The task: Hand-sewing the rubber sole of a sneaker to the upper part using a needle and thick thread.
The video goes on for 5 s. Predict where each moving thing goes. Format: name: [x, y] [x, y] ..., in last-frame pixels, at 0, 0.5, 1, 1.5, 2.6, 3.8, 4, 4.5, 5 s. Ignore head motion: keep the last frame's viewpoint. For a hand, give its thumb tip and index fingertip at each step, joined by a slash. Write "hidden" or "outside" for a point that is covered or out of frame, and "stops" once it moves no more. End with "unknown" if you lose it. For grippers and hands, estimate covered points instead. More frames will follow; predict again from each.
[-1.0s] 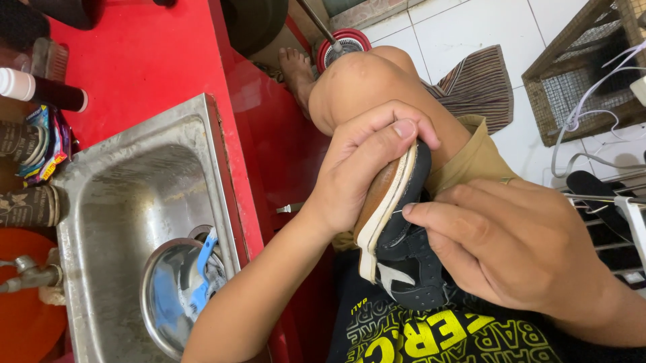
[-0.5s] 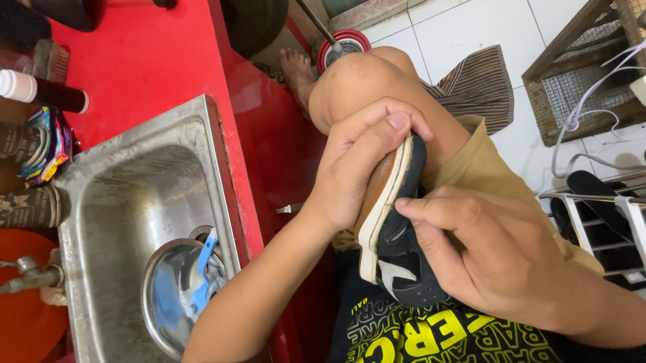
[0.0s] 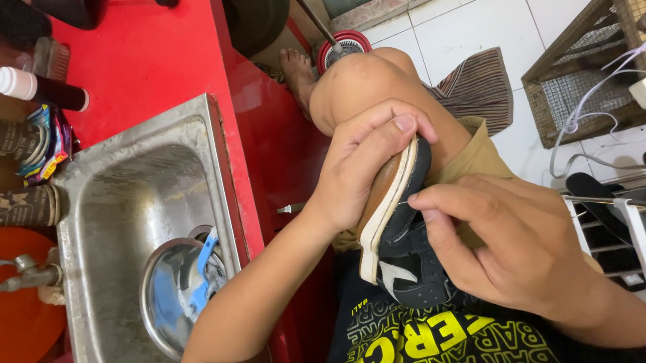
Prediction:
small black sneaker with white and brown sole: [400, 224] [400, 224] [401, 224] [402, 226] [391, 236] [386, 242] [391, 238] [396, 223] [397, 221]
thin hooked metal needle tool: [405, 204] [403, 207] [404, 211] [405, 212] [439, 189] [449, 138] [433, 175] [459, 173] [455, 167]
left hand: [407, 118]/[429, 143] [408, 117]/[430, 144] [410, 118]/[432, 145] [412, 119]/[432, 145] [412, 118]/[433, 141] [399, 221]/[438, 144] [405, 258]/[442, 139] [432, 246]/[444, 142] [425, 220]/[441, 133]
right hand: [430, 206]/[419, 198] [428, 208]/[416, 201] [430, 212]/[417, 206] [432, 213]/[419, 209] [433, 189]/[450, 179] [442, 197]/[421, 132] [432, 245]/[399, 167] [440, 217]/[444, 166] [436, 212]/[441, 164]

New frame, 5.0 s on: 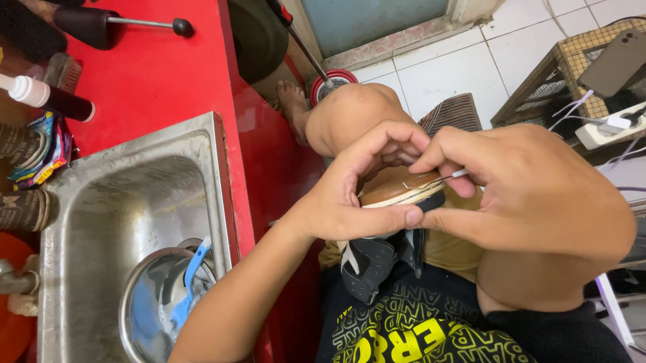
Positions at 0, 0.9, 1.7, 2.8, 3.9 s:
thin hooked metal needle tool: [439, 179] [436, 179] [413, 177] [421, 172] [421, 165]
left hand: [417, 214]/[429, 147] [409, 203]/[429, 147] [382, 195]/[412, 152] [390, 197]/[418, 143] [413, 191]/[419, 136]
right hand: [424, 218]/[427, 177] [426, 221]/[422, 177] [408, 208]/[439, 184] [403, 216]/[424, 170] [401, 201]/[441, 171]

